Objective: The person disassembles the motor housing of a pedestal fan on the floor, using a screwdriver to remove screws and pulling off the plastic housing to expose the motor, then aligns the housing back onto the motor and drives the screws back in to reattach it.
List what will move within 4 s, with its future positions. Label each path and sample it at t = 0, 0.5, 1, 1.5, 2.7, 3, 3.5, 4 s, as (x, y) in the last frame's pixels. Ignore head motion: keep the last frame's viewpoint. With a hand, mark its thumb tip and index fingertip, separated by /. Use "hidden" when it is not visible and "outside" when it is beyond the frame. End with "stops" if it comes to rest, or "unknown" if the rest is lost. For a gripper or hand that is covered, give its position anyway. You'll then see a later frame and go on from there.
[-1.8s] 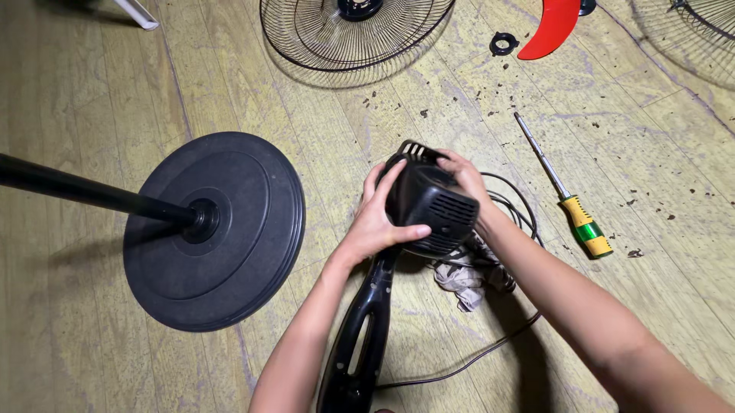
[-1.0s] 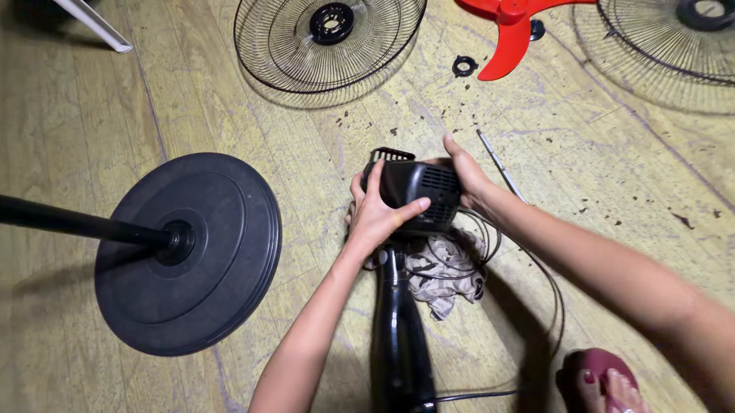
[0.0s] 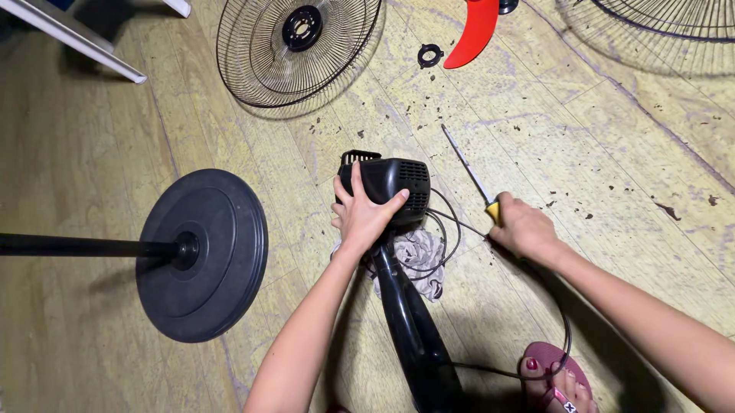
yellow and green handled screwdriver: (488, 203) (556, 211) (553, 206) (540, 196) (539, 197) (557, 209) (555, 215) (551, 217)
left hand: (408, 196)/(352, 161) (401, 201)/(347, 165) (392, 208)/(341, 171) (398, 208)/(345, 170) (420, 203)/(361, 164) stops
right hand: (490, 228)/(503, 206) (582, 235)/(563, 206) (578, 236)/(537, 198) (572, 214)/(528, 177) (524, 192)/(544, 194) (512, 196)/(540, 219) (506, 200)/(525, 207) (495, 207)/(506, 215)

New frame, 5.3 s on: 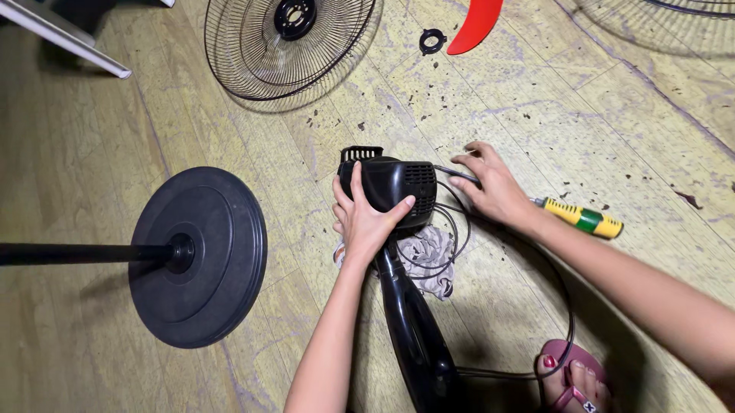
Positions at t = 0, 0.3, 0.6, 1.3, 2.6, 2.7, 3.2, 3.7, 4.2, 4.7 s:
black fan motor head with neck and cord: (388, 193) (387, 193) (393, 191) (406, 186) (384, 206) (387, 202) (385, 190) (419, 206) (416, 210) (418, 226)
yellow and green handled screwdriver: (535, 202) (527, 221) stops
left hand: (415, 202)/(354, 161) (375, 191)/(329, 174) (332, 163)/(364, 170) (351, 152)/(380, 155) (305, 162)/(343, 158) (305, 150)/(344, 151) (281, 137)/(331, 142) (341, 163)/(364, 174) (345, 184)/(365, 186) (337, 187)/(364, 193)
right hand: (451, 184)/(453, 162) (396, 223)/(432, 156) (401, 213)/(431, 150) (420, 215)/(450, 148) (416, 267)/(445, 169) (422, 264)/(451, 160) (426, 253)/(452, 128) (455, 207)/(459, 135) (442, 217)/(454, 146) (446, 257)/(463, 162)

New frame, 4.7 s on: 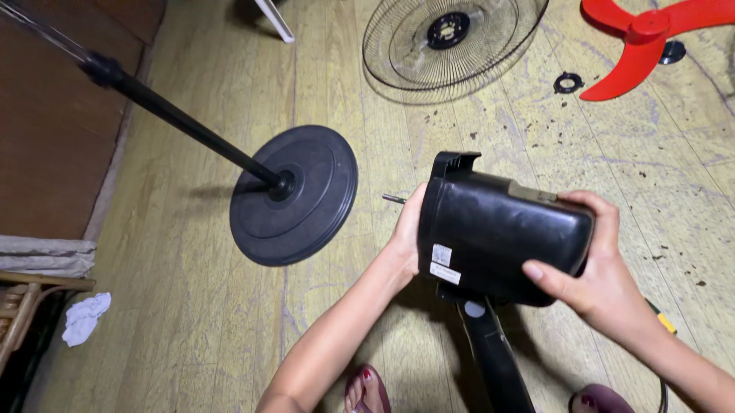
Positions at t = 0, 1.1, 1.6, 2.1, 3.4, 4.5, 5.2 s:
black fan motor head with neck and cord: (503, 236) (367, 141) (375, 149) (388, 164) (374, 155) (405, 130) (402, 140)
left hand: (439, 179)/(463, 192) (307, 133)/(344, 122) (312, 145)/(345, 139) (321, 139)/(339, 147) (295, 116)/(332, 123) (346, 159)/(339, 103) (318, 134)/(341, 110)
right hand: (525, 269)/(571, 194) (396, 168)/(383, 60) (397, 157)/(398, 70) (412, 183)/(423, 98) (402, 172)/(419, 84) (470, 102)/(436, 101) (464, 115)/(424, 117)

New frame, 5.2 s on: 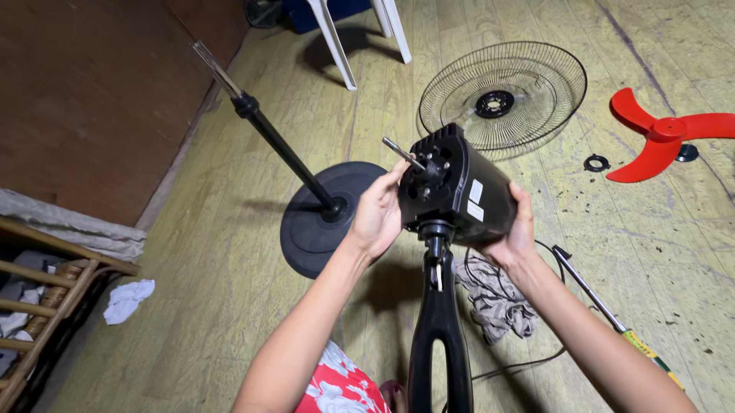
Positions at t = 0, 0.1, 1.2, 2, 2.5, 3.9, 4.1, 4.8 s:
black fan motor head with neck and cord: (459, 193) (454, 195) (435, 222) (486, 316) (496, 272) (500, 247) (513, 244) (557, 243)
yellow and green handled screwdriver: (618, 327) (618, 327) (618, 327) (618, 327) (618, 327) (609, 342) (655, 320) (642, 237)
left hand: (399, 178)/(416, 162) (398, 173)/(408, 161) (398, 202)/(414, 209) (462, 279)/(478, 285) (462, 250)/(477, 253) (468, 236)/(482, 238) (468, 237)/(481, 238) (498, 203)/(516, 215)
right hand: (513, 181)/(475, 176) (508, 185)/(472, 179) (507, 191)/(464, 204) (550, 296)/(534, 287) (573, 237)/(554, 234) (604, 351)/(621, 351) (641, 329)/(660, 326) (619, 249)/(599, 243)

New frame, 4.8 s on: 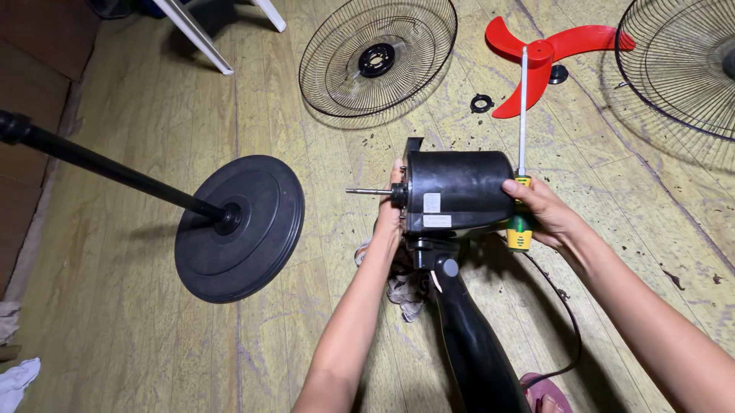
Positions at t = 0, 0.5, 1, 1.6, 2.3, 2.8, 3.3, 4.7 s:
black fan motor head with neck and cord: (457, 192) (490, 184) (498, 189) (472, 199) (445, 228) (441, 237) (437, 240) (435, 237)
yellow and green handled screwdriver: (523, 168) (551, 170) (553, 184) (537, 190) (499, 212) (495, 227) (546, 243) (608, 275)
left hand: (395, 165)/(416, 172) (377, 167)/(359, 146) (462, 154)/(447, 134) (464, 183)/(433, 152) (427, 212)/(418, 191) (425, 220)/(411, 200) (423, 225)/(408, 202) (419, 221)/(405, 200)
right hand: (508, 184)/(493, 181) (551, 182)/(518, 178) (547, 190)/(516, 184) (511, 202)/(518, 199) (487, 220)/(485, 224) (472, 245)/(482, 240) (534, 252)/(540, 261) (603, 287)/(611, 263)

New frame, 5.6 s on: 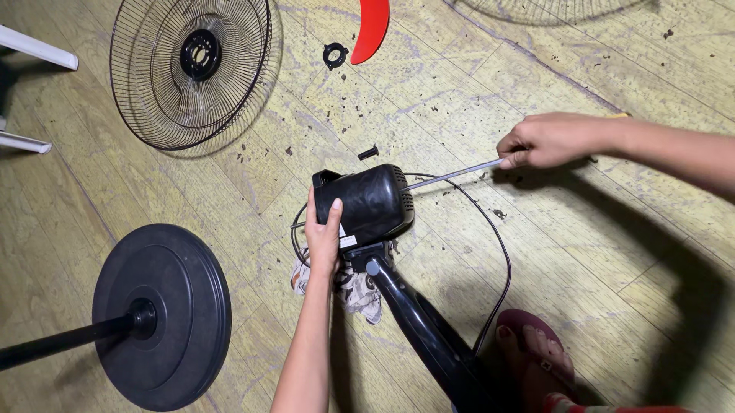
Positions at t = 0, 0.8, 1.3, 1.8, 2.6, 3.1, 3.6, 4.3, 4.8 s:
black fan motor head with neck and cord: (364, 206) (365, 205) (365, 205) (365, 205) (365, 206) (375, 195) (351, 208) (329, 219) (336, 217)
left hand: (338, 203)/(316, 184) (339, 201)/(317, 184) (339, 200)/(317, 183) (340, 201)/(318, 183) (339, 202)/(318, 184) (346, 192)/(327, 176) (309, 214)/(309, 195) (287, 228)/(308, 208) (291, 225)/(305, 205)
right hand: (498, 170)/(522, 171) (478, 171)/(488, 165) (464, 172)/(477, 177) (453, 176)/(472, 185) (465, 154)/(476, 147) (408, 179)/(407, 157) (367, 226)/(363, 159) (333, 255)/(325, 176) (345, 251)/(337, 172)

